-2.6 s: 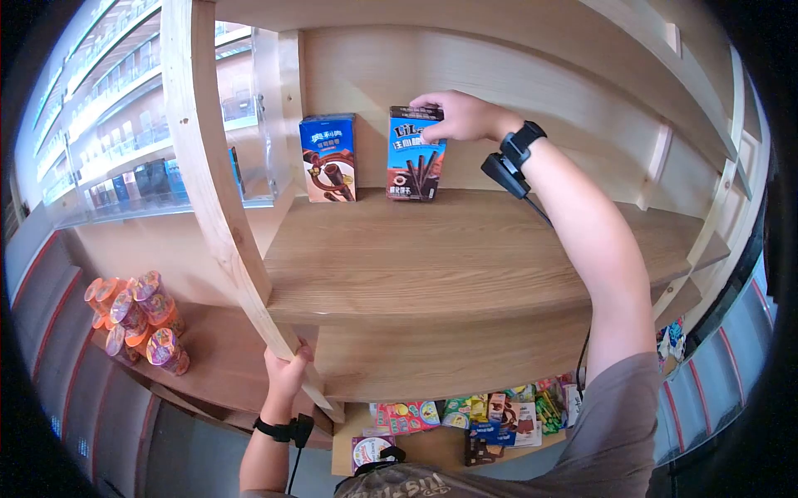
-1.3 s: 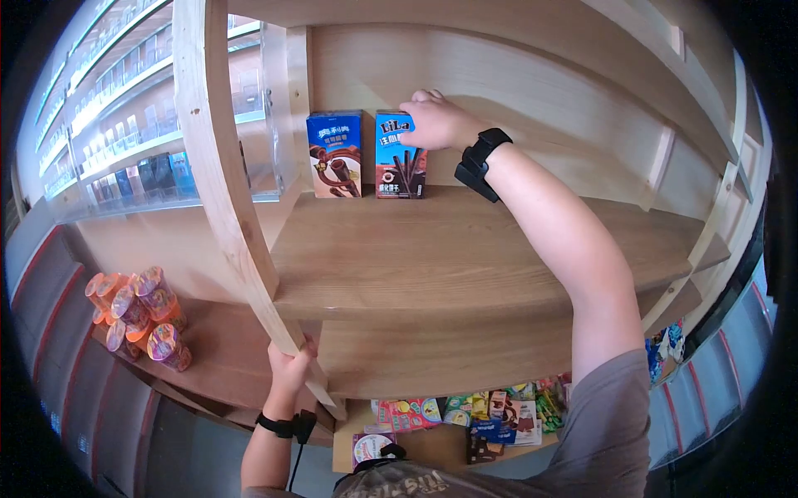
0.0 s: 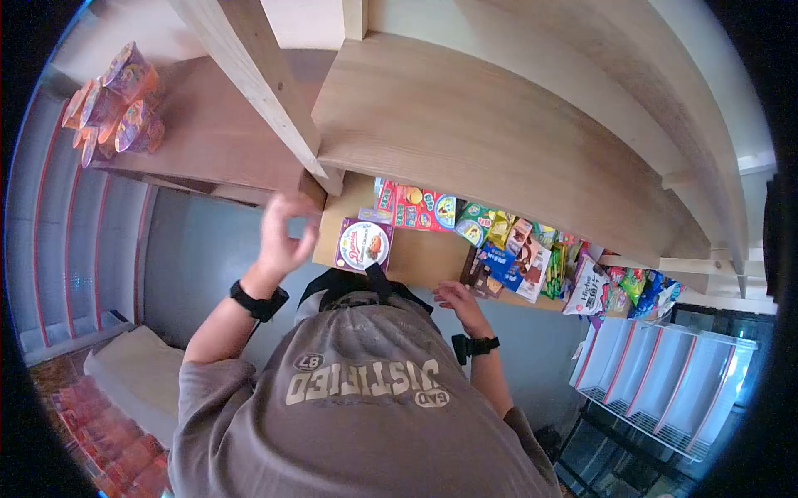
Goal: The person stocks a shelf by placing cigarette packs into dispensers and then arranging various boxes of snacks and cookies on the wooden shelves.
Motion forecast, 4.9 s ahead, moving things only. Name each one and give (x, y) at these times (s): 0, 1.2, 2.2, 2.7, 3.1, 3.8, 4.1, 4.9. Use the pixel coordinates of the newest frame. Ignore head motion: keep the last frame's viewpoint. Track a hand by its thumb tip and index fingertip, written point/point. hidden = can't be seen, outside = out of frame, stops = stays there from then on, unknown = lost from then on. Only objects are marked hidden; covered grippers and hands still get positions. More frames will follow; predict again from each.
purple Danisa cookie box: (364, 245) (363, 259) (410, 194) (495, 217) (512, 203) (504, 172) (510, 172) (767, 235)
purple Danisa cookie box: hidden hidden (368, 147) (388, 165) (443, 186) (516, 129) (528, 135) hidden
left hand: (313, 219)/(304, 203) (351, 270)/(358, 269) (364, 198)/(389, 170) (374, 172)/(386, 155) (438, 186)/(436, 161) (450, 119)/(456, 99) (463, 131)/(467, 105) (428, 249)/(510, 187)
right hand: (442, 291)/(439, 286) (376, 283)/(376, 275) (413, 243)/(429, 214) (530, 245)/(520, 221) (523, 230)/(523, 207) (504, 196)/(529, 145) (507, 184)/(537, 134) unknown

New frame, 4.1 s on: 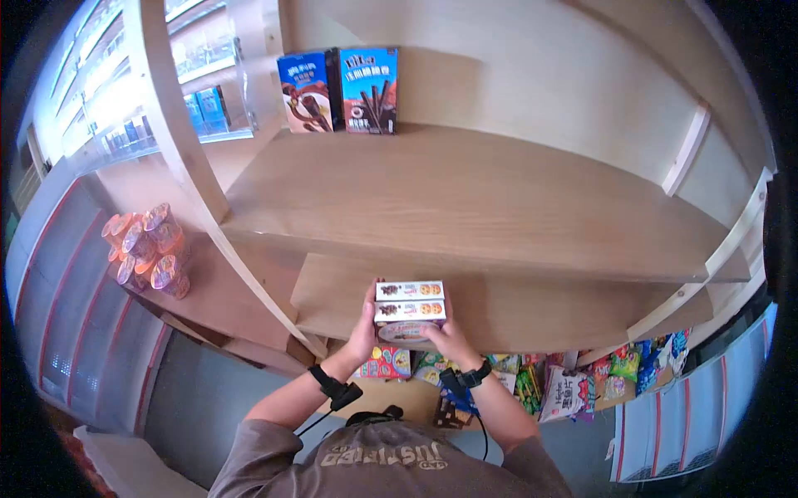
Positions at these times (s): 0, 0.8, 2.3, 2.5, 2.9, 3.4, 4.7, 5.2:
purple Danisa cookie box: (410, 319) (537, 263) (443, 105) (442, 104) (436, 120) stops
purple Danisa cookie box: (410, 291) (501, 177) (440, 63) (440, 62) (437, 61) (437, 61) hidden hidden
left hand: (367, 299)/(380, 281) (313, 351)/(364, 324) (339, 338)/(353, 305) (339, 340)/(351, 305) (326, 357)/(339, 333) (331, 400)/(347, 392) (270, 464)/(267, 461) (274, 488)/(273, 487)
right hand: (421, 328)/(440, 286) (569, 307)/(593, 213) (461, 105)/(470, 98) (458, 106)/(471, 102) (489, 150)/(513, 107) (557, 191)/(564, 184) (486, 421)/(484, 420) outside

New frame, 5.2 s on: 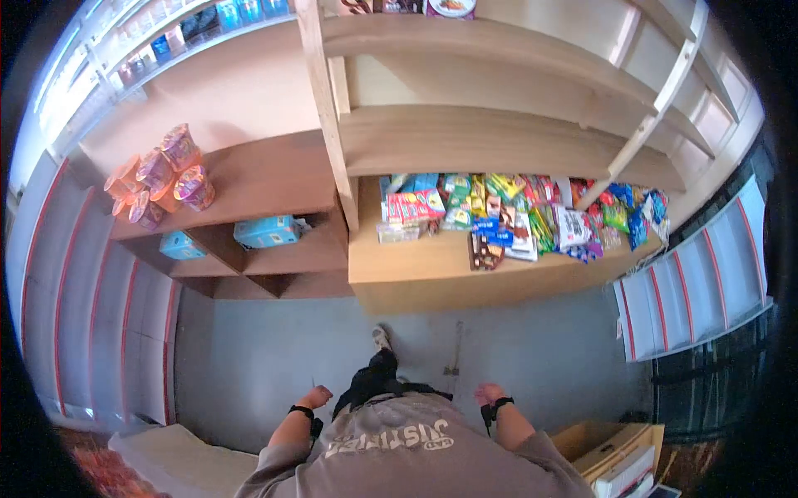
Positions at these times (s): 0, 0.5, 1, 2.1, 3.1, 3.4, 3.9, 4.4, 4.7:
blue Oreo wafer stick box: (491, 232) (491, 232) (491, 232) (491, 232) (494, 226) (494, 220) (519, 236) (496, 225) (477, 174)
blue Oreo wafer roll box: hidden hidden hidden hidden hidden hidden (518, 221) (482, 224) (467, 187)
left hand: (333, 394)/(332, 395) (324, 409)/(324, 407) (303, 403)/(303, 405) (401, 277)/(401, 271) (481, 235)/(478, 227) (482, 237)/(484, 228) (488, 219)/(491, 204) (479, 231)/(493, 204) (464, 191)/(456, 162)
right hand: (480, 381)/(477, 385) (473, 418)/(473, 416) (439, 366)/(438, 369) (489, 311)/(493, 310) (495, 227)/(496, 237) (499, 221)/(505, 231) (523, 242)/(530, 249) (508, 231)/(499, 207) (495, 169)/(509, 137)

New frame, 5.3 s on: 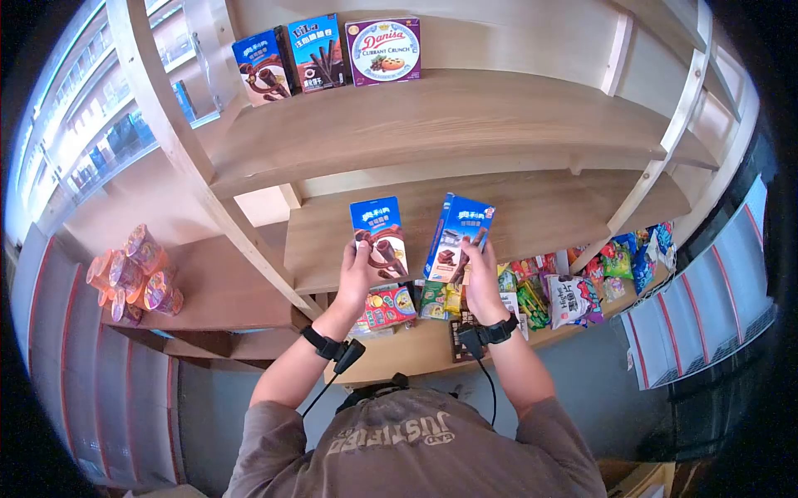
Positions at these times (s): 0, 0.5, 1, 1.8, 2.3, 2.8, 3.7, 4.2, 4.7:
blue Oreo wafer stick box: (459, 239) (407, 247) (407, 246) (543, 132) (462, 41) (451, 47) (446, 55) stops
blue Oreo wafer roll box: (379, 240) (381, 236) (396, 224) (476, 101) (431, 17) (425, 28) (420, 23) hidden hidden
left hand: (363, 242)/(371, 237) (374, 240)/(385, 233) (374, 247)/(385, 230) (366, 262)/(351, 243) (377, 266)/(360, 240) (379, 267)/(362, 242) (379, 266)/(361, 242) (379, 266)/(367, 248) (390, 329)/(386, 294)
right hand: (462, 243)/(464, 232) (415, 247)/(418, 226) (401, 264)/(412, 237) (530, 158)/(519, 97) (466, 44)/(462, 28) (457, 52)/(452, 45) (480, 47)/(490, 27) (467, 337)/(459, 330) (479, 452)/(476, 455)

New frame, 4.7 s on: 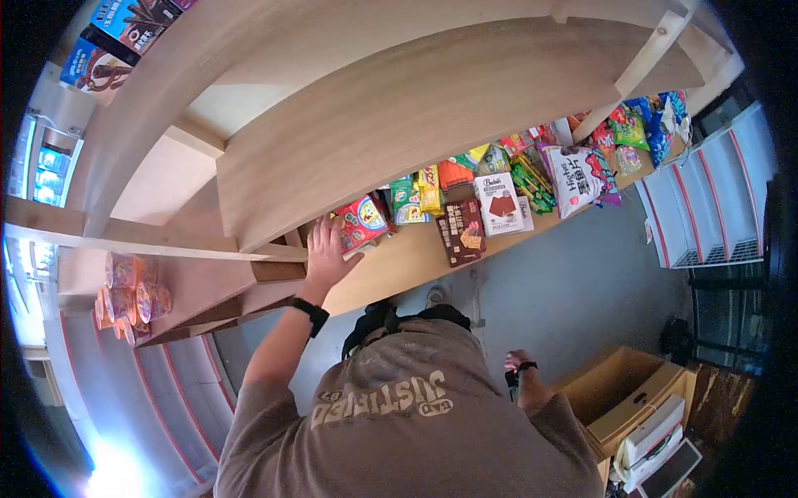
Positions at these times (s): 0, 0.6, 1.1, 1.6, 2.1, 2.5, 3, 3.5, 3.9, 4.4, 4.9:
pink snack box: (358, 224) (380, 284) (364, 278) (364, 278) hidden hidden hidden hidden hidden hidden hidden
pink snack box: hidden (346, 225) (346, 225) (361, 240) (366, 273) (360, 279) stops
purple and yellow lemon snack box: hidden hidden hidden (338, 236) (338, 236) (338, 236) (345, 241) (314, 269) (265, 231) (288, 215) (311, 203)
purple and yellow lemon snack box: hidden hidden hidden hidden (343, 252) (343, 252) (352, 251) (330, 282) (228, 235) (238, 236) (255, 251)
left hand: (361, 254)/(342, 217) (375, 306)/(372, 265) (364, 274)/(355, 249) (359, 264)/(352, 229) (361, 283)/(350, 261) (340, 259)/(337, 241) (352, 262)/(343, 231) (334, 285)/(325, 248) (281, 234)/(287, 227) (288, 229)/(301, 224) (300, 252)/(303, 239)
right hand: (501, 354)/(498, 358) (490, 302)/(487, 303) (511, 334)/(507, 335) (500, 334)/(496, 333) (502, 329)/(499, 330) (505, 326)/(501, 327) (506, 327)/(502, 327) (503, 321)/(496, 322) (487, 284)/(485, 285) (370, 231)/(370, 213) (359, 205)/(352, 197)

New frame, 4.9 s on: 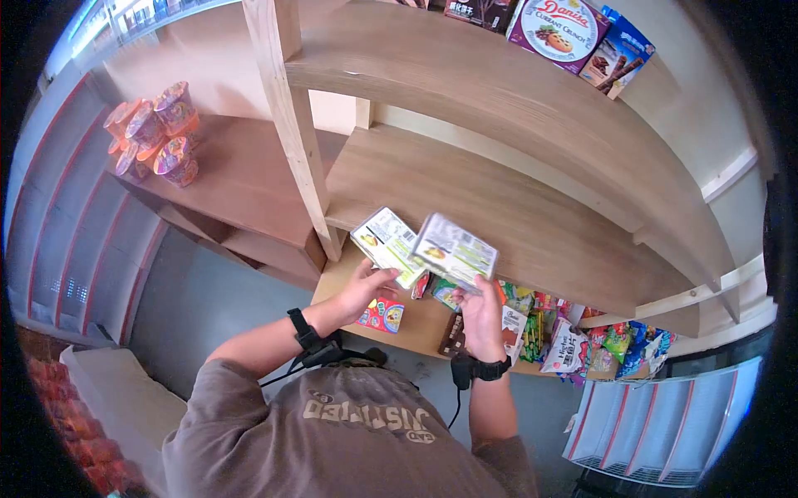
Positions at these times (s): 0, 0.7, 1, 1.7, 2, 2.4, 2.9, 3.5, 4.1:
purple and yellow lemon snack box: (455, 253) (444, 226) (448, 227) (448, 227) (448, 227) (447, 227) (458, 240) (452, 226) (471, 201)
purple and yellow lemon snack box: (390, 247) (372, 199) (390, 193) (456, 274) (409, 316) (373, 243) (361, 238) (389, 237) (454, 211)
left hand: (395, 269)/(394, 258) (368, 238)/(363, 221) (379, 233)/(372, 211) (401, 294)/(404, 269) (387, 293)/(392, 262) (353, 240)/(361, 227) (355, 243)/(365, 234) (376, 240)/(391, 230) (424, 218)/(420, 209)
right hand: (476, 278)/(469, 268) (434, 274)/(445, 249) (437, 289)/(450, 265) (468, 271)/(459, 260) (427, 291)/(423, 281) (446, 248)/(426, 264) (487, 262)/(487, 259) (486, 238)/(485, 236) (476, 235)/(477, 202)

